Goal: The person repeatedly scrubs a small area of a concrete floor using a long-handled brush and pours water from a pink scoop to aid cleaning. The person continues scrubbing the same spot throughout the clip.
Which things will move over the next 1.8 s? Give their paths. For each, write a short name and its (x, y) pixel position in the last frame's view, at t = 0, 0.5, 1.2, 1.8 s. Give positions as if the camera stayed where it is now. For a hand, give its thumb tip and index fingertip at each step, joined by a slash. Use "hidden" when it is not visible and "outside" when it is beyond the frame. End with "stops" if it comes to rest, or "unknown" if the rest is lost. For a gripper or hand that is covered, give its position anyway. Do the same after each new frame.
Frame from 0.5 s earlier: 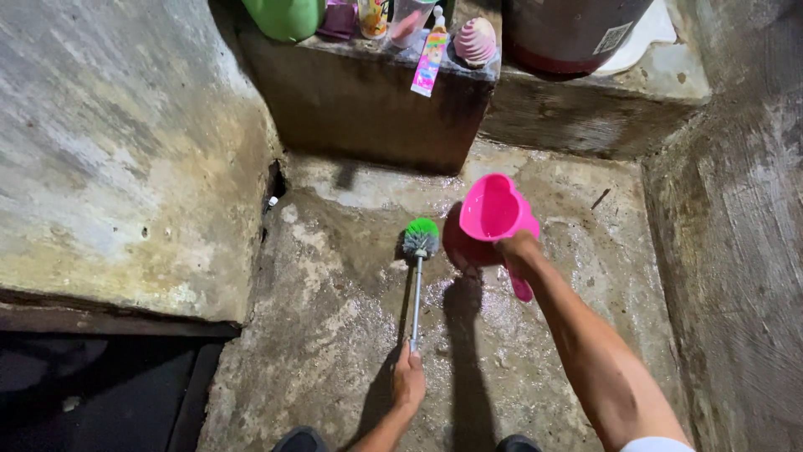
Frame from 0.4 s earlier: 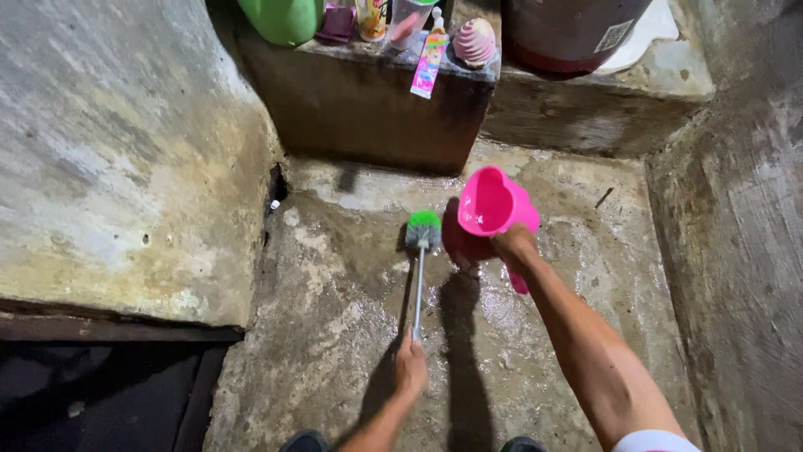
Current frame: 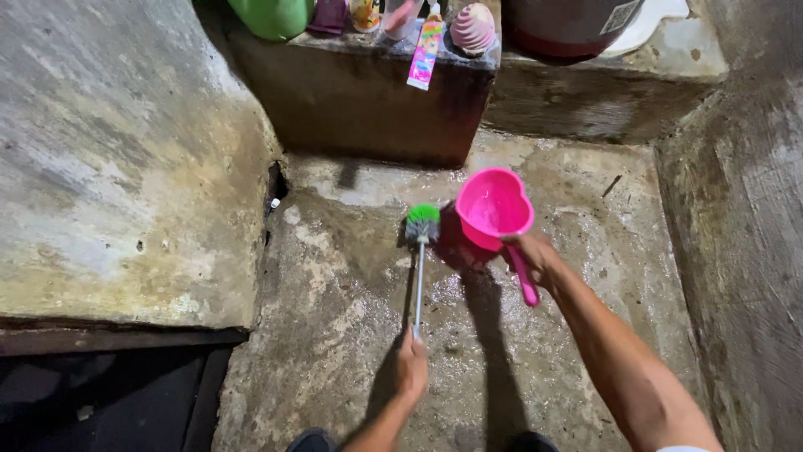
long-handled brush with green and gray bristles: (420, 265) (414, 235) (427, 233) (435, 228)
pink heart-shaped water scoop: (494, 213) (508, 258) (510, 247) (510, 247)
left hand: (414, 339)/(412, 326) (408, 302)/(405, 289) (423, 303)/(415, 291) (429, 297)/(418, 286)
right hand: (503, 239)/(500, 245) (527, 263)/(528, 288) (471, 255)/(499, 217) (479, 250)/(498, 221)

